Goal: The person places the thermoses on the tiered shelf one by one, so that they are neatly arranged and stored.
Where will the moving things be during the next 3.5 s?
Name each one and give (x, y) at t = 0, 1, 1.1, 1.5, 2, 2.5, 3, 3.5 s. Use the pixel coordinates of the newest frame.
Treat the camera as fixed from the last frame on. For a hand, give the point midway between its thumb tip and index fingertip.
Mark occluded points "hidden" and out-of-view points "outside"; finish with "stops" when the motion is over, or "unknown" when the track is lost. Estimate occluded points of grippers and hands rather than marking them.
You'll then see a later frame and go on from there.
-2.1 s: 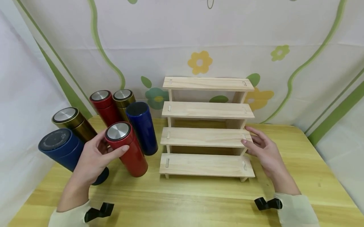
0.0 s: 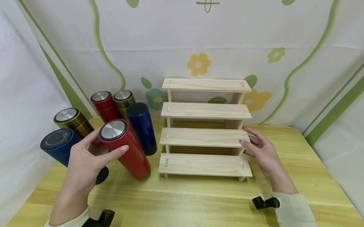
red thermos with silver top: (127, 150) (139, 137) (142, 136) (148, 133) (158, 131) (164, 125) (170, 122) (187, 105)
left hand: (118, 137) (135, 118) (137, 118) (145, 109) (159, 108) (166, 103) (172, 98) (191, 77)

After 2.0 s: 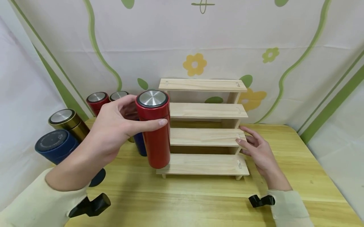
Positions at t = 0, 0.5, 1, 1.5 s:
red thermos with silver top: (155, 131) (161, 124) (168, 121) (184, 104)
left hand: (156, 108) (163, 102) (169, 97) (187, 76)

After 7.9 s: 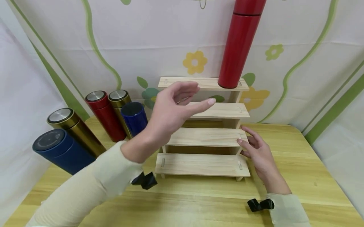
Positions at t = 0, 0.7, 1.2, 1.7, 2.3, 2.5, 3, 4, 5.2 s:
glossy royal blue thermos: (136, 124) (136, 124) (136, 124) (136, 124) (136, 124) (134, 129) (134, 128) (132, 131) (129, 135)
left hand: (205, 93) (164, 116) (134, 118) (123, 119) (132, 117) (134, 116) (136, 113) (134, 118) (133, 121)

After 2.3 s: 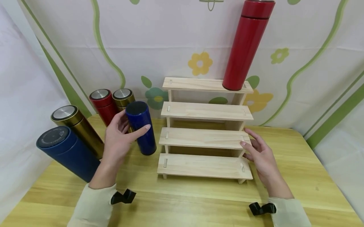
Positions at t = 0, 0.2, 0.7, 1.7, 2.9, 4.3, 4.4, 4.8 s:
glossy royal blue thermos: (142, 128) (142, 128) (142, 128) (140, 130) (139, 132) (136, 132) (135, 131) (133, 128)
left hand: (136, 116) (138, 115) (140, 112) (137, 118) (137, 121) (133, 118) (132, 118) (129, 118)

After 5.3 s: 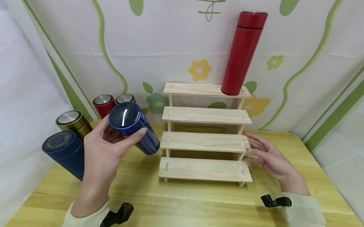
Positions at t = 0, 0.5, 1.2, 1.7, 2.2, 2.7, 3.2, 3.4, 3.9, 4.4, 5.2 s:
glossy royal blue thermos: (136, 129) (143, 118) (156, 120) (159, 119) (172, 113) (187, 112) (198, 111) (202, 108) (218, 99) (225, 90) (230, 86)
left hand: (135, 120) (143, 108) (159, 105) (165, 103) (178, 97) (194, 93) (207, 91) (213, 89) (231, 77) (240, 68) (245, 64)

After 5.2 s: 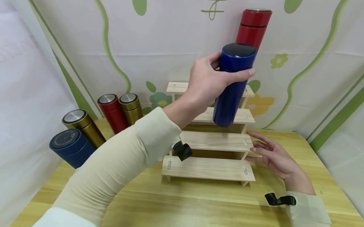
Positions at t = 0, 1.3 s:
glossy royal blue thermos: (233, 85) (246, 82)
left hand: (247, 63) (261, 60)

